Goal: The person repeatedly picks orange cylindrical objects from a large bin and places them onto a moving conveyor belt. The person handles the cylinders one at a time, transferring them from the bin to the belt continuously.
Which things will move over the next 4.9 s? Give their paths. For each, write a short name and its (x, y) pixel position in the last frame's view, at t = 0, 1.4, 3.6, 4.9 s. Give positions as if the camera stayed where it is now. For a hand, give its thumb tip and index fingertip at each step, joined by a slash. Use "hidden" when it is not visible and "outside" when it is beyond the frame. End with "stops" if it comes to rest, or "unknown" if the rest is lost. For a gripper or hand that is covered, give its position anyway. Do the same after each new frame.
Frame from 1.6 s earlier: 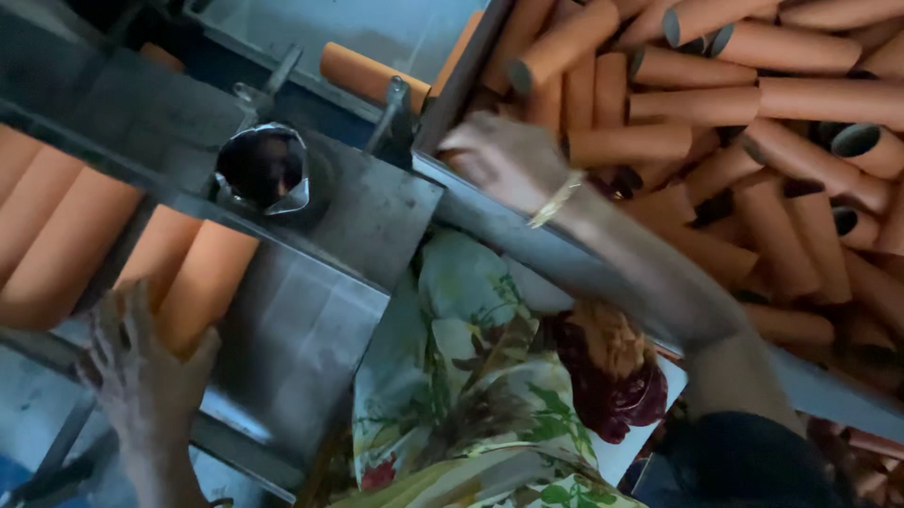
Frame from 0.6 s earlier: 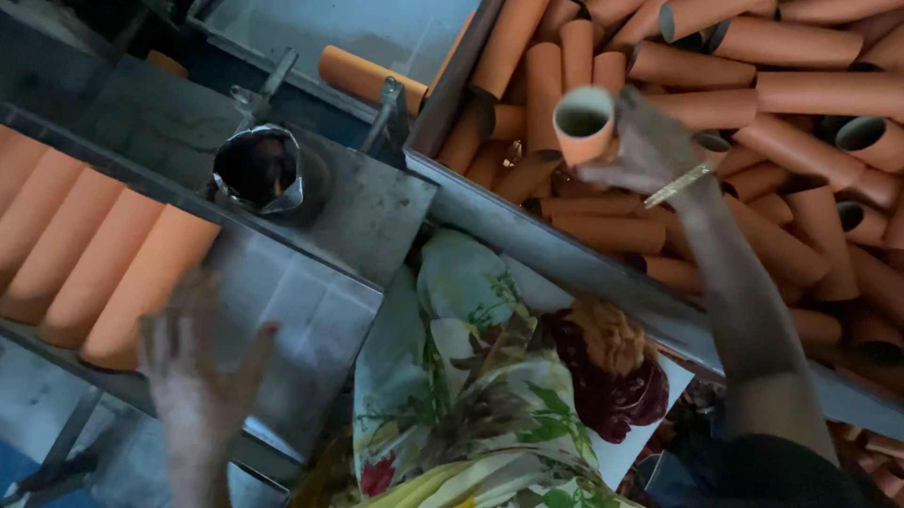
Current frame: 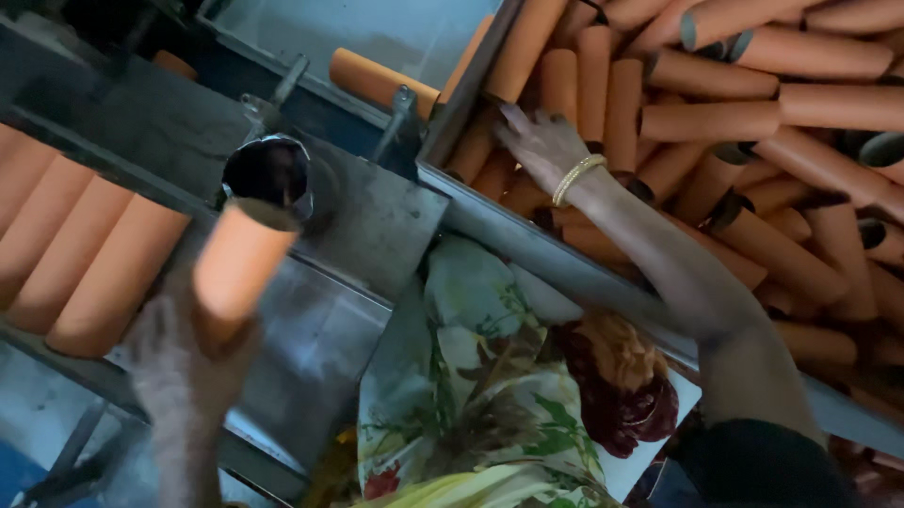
orange tube: (237, 268) (87, 270) stops
pair of orange tubes: hidden (285, 336) (131, 299) (78, 240)
pair of orange tubes: hidden hidden (577, 61) (192, 280)
left hand: (259, 326)/(194, 266) (222, 371)/(126, 322) (213, 337)/(139, 314) (239, 328)/(154, 280)
right hand: (527, 152)/(500, 122) (393, 266)/(332, 266) (662, 79)/(664, 67) (543, 149)/(540, 108)

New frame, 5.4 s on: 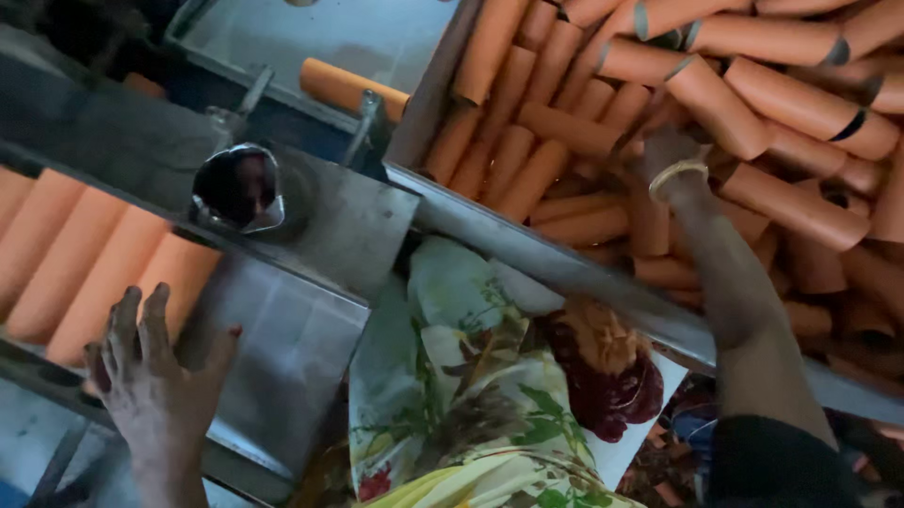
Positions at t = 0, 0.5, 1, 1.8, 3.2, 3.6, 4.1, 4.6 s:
pair of orange tubes: (138, 294) (36, 255) (36, 255) (36, 255) (36, 255) (36, 255) hidden hidden
orange tube: (648, 212) (464, 235) (180, 299) (84, 285) stops
orange tube: (569, 130) (569, 130) (563, 127) (398, 293) (127, 301) (120, 303) stops
pair of orange tubes: hidden hidden hidden hidden (530, 98) (330, 215) (230, 328) (205, 330)
left hand: (236, 331)/(160, 300) (389, 328)/(343, 248) (205, 347)/(129, 310) (364, 335)/(324, 273) (199, 349)/(137, 339) (181, 390)/(99, 372) (258, 376)/(175, 325) (239, 362)/(167, 335)
right hand: (632, 158)/(644, 142) (526, 275)/(520, 268) (593, 148)/(595, 113) (451, 299)/(410, 228) (556, 90)/(538, 55) (403, 191)/(387, 158) (286, 312)/(238, 283) (594, 192)/(596, 166)

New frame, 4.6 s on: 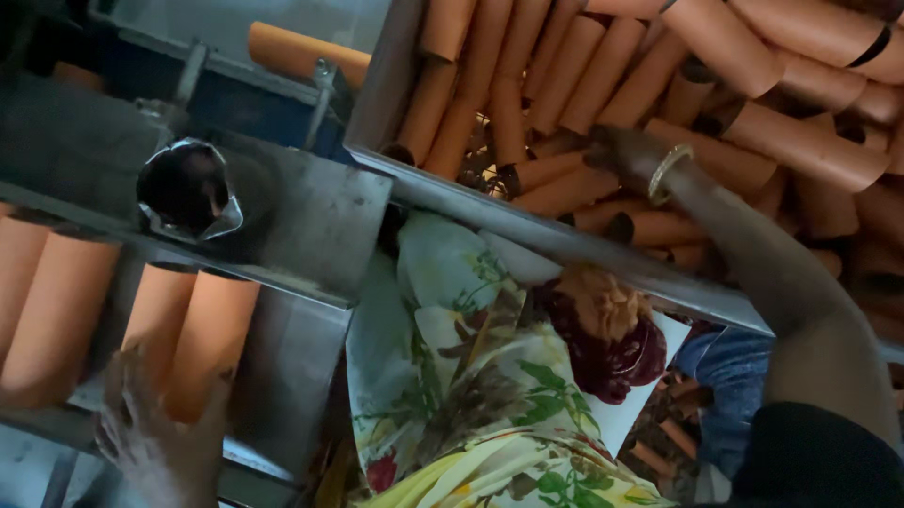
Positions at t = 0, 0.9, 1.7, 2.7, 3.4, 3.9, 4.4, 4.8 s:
pair of orange tubes: (191, 339) (91, 335) (91, 335) (91, 335) (91, 335) (91, 335) (91, 335) hidden
orange tube: (568, 190) (375, 328) (167, 328) (129, 329) (73, 350) (17, 352) stops
orange tube: hidden hidden hidden hidden (429, 126) (339, 426) (135, 337) (48, 368)
orange tube: hidden hidden hidden hidden (463, 43) (282, 393) (374, 429) (370, 444)
left hand: (222, 376)/(140, 359) (373, 354)/(310, 305) (196, 358)/(115, 340) (196, 365)/(116, 355) (193, 366)/(118, 350) (377, 366)/(306, 326) (158, 369)/(65, 327) (388, 403)/(313, 323)
right hand: (581, 153)/(581, 124) (438, 356)/(410, 372) outside (460, 6)/outside (477, 112)/(476, 87) (465, 325)/(468, 318) (472, 325)/(446, 328) (427, 419)/(403, 445)

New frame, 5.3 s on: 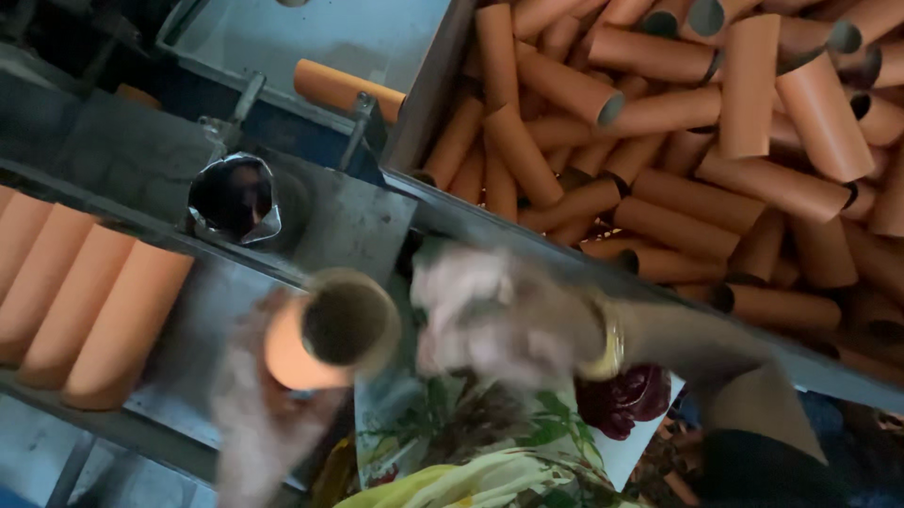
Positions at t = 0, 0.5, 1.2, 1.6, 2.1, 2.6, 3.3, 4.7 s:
orange tube: (329, 333) (181, 307) (118, 268) (118, 268) (118, 268) (118, 268) (118, 268) hidden
orange tube: (569, 89) (561, 88) (376, 286) (167, 308) (135, 310) (137, 279) (137, 279) hidden
orange tube: (524, 155) (524, 155) (524, 155) (533, 163) (541, 57) (283, 271) (184, 310) (24, 278)
left hand: (341, 373)/(271, 303) (188, 355)/(133, 318) (349, 341)/(313, 272) (193, 346)/(118, 312) (269, 317)/(175, 271) (297, 316)/(232, 255) (195, 355)/(146, 334) (189, 360)/(133, 319)
right hand: (451, 355)/(438, 354) (587, 131)/(597, 77) (427, 306)/(396, 242) (506, 137)/(499, 102) (564, 102)/(583, 93) (488, 147)/(479, 100) (587, 156)/(586, 124) (631, 160)/(658, 128)

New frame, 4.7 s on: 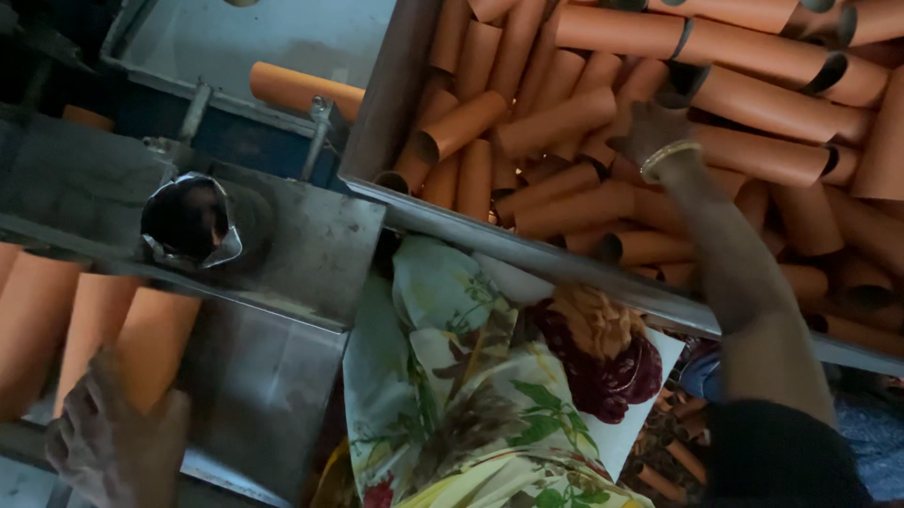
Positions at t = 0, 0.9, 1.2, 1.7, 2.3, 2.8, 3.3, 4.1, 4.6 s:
pair of orange tubes: (127, 346) (72, 350) outside outside outside outside outside hidden hidden
pair of orange tubes: hidden (539, 142) (547, 41) (198, 352) (140, 345) (79, 339) (40, 343) stops
orange tube: hidden hidden hidden hidden hidden (425, 142) (329, 211) (151, 343) (125, 336)
left hand: (170, 394)/(104, 359) (146, 405)/(85, 398) (130, 401)/(55, 402) (218, 408)/(91, 382) (187, 394)/(81, 356) (169, 384)/(85, 378) (302, 372)/(176, 325) (166, 379)/(95, 358) (166, 371)/(88, 351)
right hand: (608, 143)/(632, 107) (572, 121)/(579, 114) (609, 68)/(607, 65) (230, 305)/(214, 286) (374, 124)/(361, 110) (452, 142)/(453, 137) (447, 231)/(453, 228) (484, 116)/(477, 73) (469, 108)/(463, 89)

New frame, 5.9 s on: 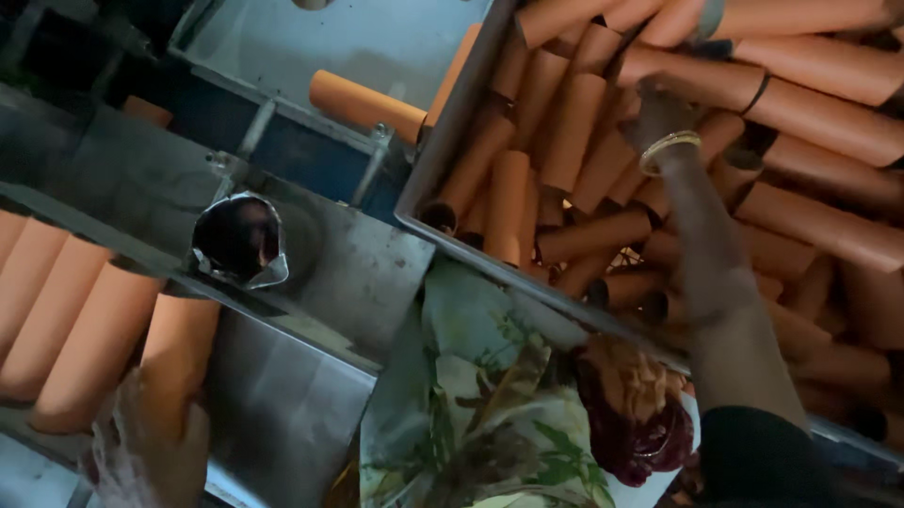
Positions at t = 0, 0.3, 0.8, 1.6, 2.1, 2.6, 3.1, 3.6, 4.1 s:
orange tube: (177, 360) (174, 360) (163, 356) (51, 358) stops
pair of orange tubes: hidden hidden (568, 207) (303, 349) (183, 395) (124, 357) (112, 357) (83, 373) outside
pair of orange tubes: hidden hidden hidden hidden hidden hidden (513, 191) (581, 139) (237, 383)
left hand: (194, 413)/(137, 381) (190, 405)/(140, 386) (187, 400)/(131, 387) (245, 462)/(133, 432) (235, 420)/(144, 370) (207, 402)/(124, 384) (208, 406)/(126, 382) (191, 397)/(104, 383) (226, 461)/(93, 438)
right hand: (622, 117)/(639, 74) (604, 104)/(608, 86) (568, 222)/(558, 196) (397, 294)/(385, 279) (264, 383)/(221, 318) (517, 128)/(525, 88) (511, 154)/(507, 123) (629, 111)/(630, 98) (285, 322)/(262, 295)

